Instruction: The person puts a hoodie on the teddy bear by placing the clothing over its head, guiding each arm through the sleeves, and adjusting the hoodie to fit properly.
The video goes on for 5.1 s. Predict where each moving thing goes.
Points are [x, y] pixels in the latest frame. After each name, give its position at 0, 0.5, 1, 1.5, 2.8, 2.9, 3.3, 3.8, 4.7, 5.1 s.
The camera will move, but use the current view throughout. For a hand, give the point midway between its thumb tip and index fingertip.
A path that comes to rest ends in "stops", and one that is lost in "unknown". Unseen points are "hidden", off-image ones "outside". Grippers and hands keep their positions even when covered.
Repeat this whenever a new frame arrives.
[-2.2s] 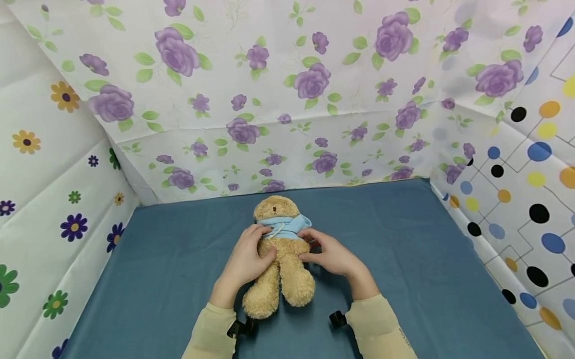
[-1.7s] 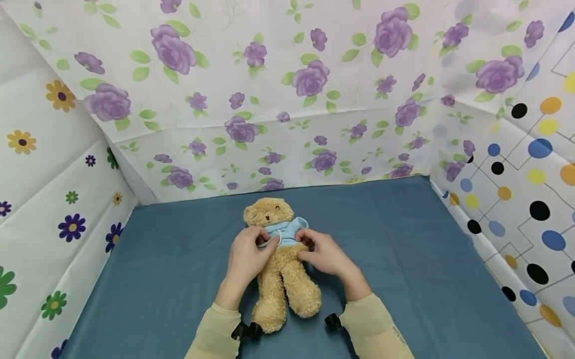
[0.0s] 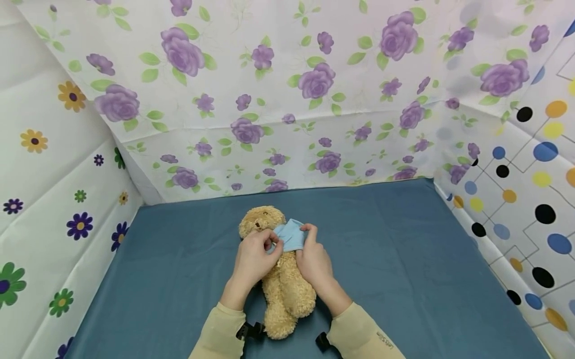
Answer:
light blue hoodie: [287, 236] [285, 237] [290, 238] [290, 237] [290, 239] [290, 239] [291, 242] [291, 245] [293, 249] [293, 249]
left hand: [278, 242] [277, 243] [283, 246] [282, 246] [282, 246] [282, 244] [285, 245] [288, 245] [291, 250] [290, 250]
right hand: [299, 234] [291, 235] [304, 229] [303, 231] [303, 250] [301, 252] [310, 227] [301, 237] [305, 242] [321, 224]

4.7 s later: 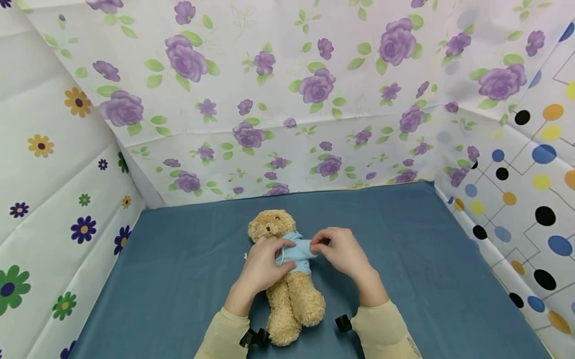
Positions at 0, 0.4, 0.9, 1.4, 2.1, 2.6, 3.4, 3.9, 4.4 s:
tan teddy bear: [287, 275] [287, 275] [287, 275] [285, 274] [293, 266] stops
light blue hoodie: [295, 251] [295, 252] [294, 251] [293, 251] [289, 244] [288, 241] [292, 242] stops
left hand: [292, 253] [292, 253] [291, 252] [290, 251] [262, 240] [269, 246] [275, 248] stops
right hand: [307, 245] [322, 227] [308, 241] [332, 214] [305, 244] [296, 245] [299, 237] [305, 224] [297, 236]

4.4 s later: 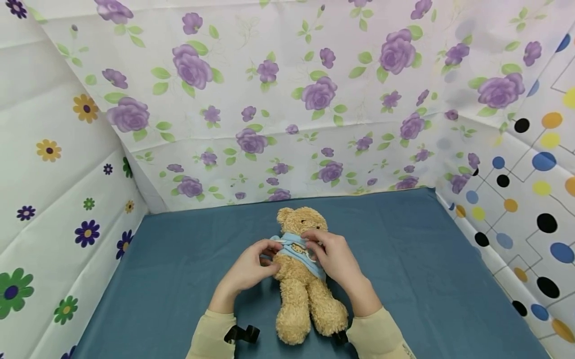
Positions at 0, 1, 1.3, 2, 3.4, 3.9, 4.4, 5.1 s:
light blue hoodie: [296, 249] [291, 248] [291, 249] [292, 250] [290, 250] stops
left hand: [279, 253] [280, 256] [280, 260] [280, 262] [270, 257] [269, 257] [254, 248] [267, 250]

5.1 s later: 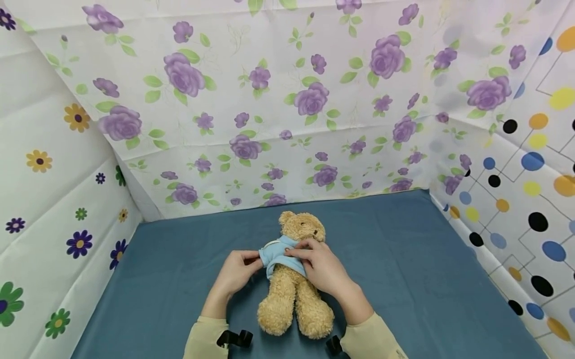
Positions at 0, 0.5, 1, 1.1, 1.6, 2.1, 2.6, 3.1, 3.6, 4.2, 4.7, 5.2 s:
tan teddy bear: [290, 273] [290, 274] [291, 276] [291, 275] [291, 273] [292, 272] [291, 271] [291, 273] [292, 273] [285, 268] [288, 268] [279, 261]
left hand: [263, 255] [258, 251] [254, 252] [256, 252] [260, 254] [262, 250] [263, 249] [256, 246] [254, 243] [261, 263] [270, 270] [269, 255]
right hand: [291, 253] [289, 255] [287, 257] [288, 257] [289, 255] [290, 254] [290, 253] [287, 254] [288, 254] [293, 261] [297, 264] [286, 267]

